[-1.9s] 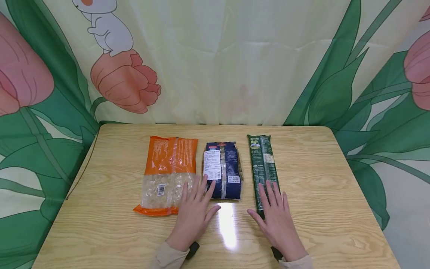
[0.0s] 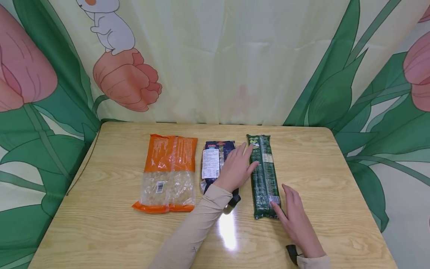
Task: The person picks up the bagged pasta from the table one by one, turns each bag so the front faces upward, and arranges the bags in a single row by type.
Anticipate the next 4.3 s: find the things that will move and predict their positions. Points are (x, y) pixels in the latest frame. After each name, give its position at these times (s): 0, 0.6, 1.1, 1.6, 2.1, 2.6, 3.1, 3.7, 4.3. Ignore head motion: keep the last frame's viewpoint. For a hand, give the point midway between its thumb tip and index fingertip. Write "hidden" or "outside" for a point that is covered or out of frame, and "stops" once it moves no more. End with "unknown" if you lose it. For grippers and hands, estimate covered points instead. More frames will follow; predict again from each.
left hand: (258, 153) (260, 139) (259, 135) (259, 137) (258, 139) (259, 139) (260, 136) (259, 132) (258, 130)
right hand: (280, 194) (285, 195) (283, 192) (279, 195) (279, 197) (283, 198) (283, 198) (277, 194) (270, 193)

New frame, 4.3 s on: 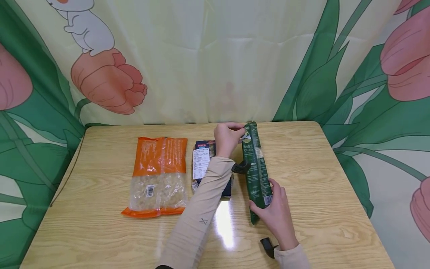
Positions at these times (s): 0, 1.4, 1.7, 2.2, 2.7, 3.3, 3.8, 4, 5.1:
right hand: (262, 190) (267, 192) (272, 190) (273, 189) (272, 184) (267, 183) stops

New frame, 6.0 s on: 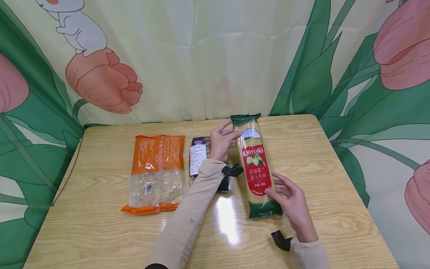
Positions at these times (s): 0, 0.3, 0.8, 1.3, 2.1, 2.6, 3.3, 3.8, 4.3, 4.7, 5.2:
green spaghetti packet: (255, 164) (257, 166) (258, 169) (258, 173) stops
left hand: (240, 124) (243, 126) (246, 133) (249, 141) (242, 137) (222, 134) (198, 137) (198, 141) (199, 141) (198, 141) (198, 138)
right hand: (272, 181) (273, 180) (272, 183) (274, 184) (262, 177) (245, 177) (227, 179) (224, 180) (222, 180) (221, 179) (218, 180)

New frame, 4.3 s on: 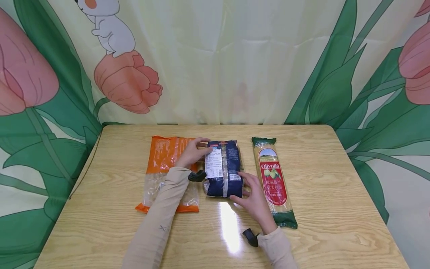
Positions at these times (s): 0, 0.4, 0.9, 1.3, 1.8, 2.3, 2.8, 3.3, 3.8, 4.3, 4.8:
left hand: (214, 145) (213, 144) (213, 141) (214, 141) (214, 138) (220, 135) (224, 135) (220, 132) (220, 138) (220, 141) (217, 136)

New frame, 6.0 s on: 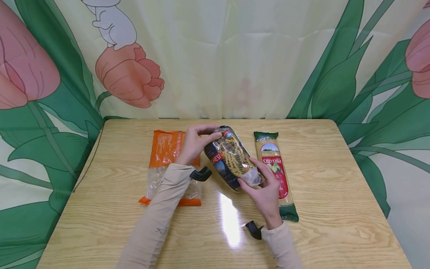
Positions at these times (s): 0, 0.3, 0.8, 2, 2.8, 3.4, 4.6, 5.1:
left hand: (223, 130) (222, 130) (214, 135) (214, 131) (221, 140) (220, 140) (162, 132) (158, 138)
right hand: (246, 169) (251, 168) (255, 166) (249, 172) (249, 176) (249, 176) (194, 183) (188, 184)

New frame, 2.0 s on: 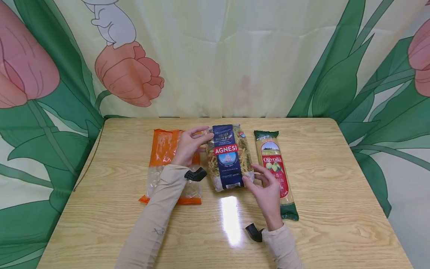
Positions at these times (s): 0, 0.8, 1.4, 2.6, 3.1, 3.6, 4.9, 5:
left hand: (214, 130) (221, 139) (220, 139) (162, 131) (158, 137) (156, 139) (153, 126) (153, 125)
right hand: (249, 171) (249, 175) (249, 175) (194, 182) (188, 183) (190, 188) (188, 183) (186, 180)

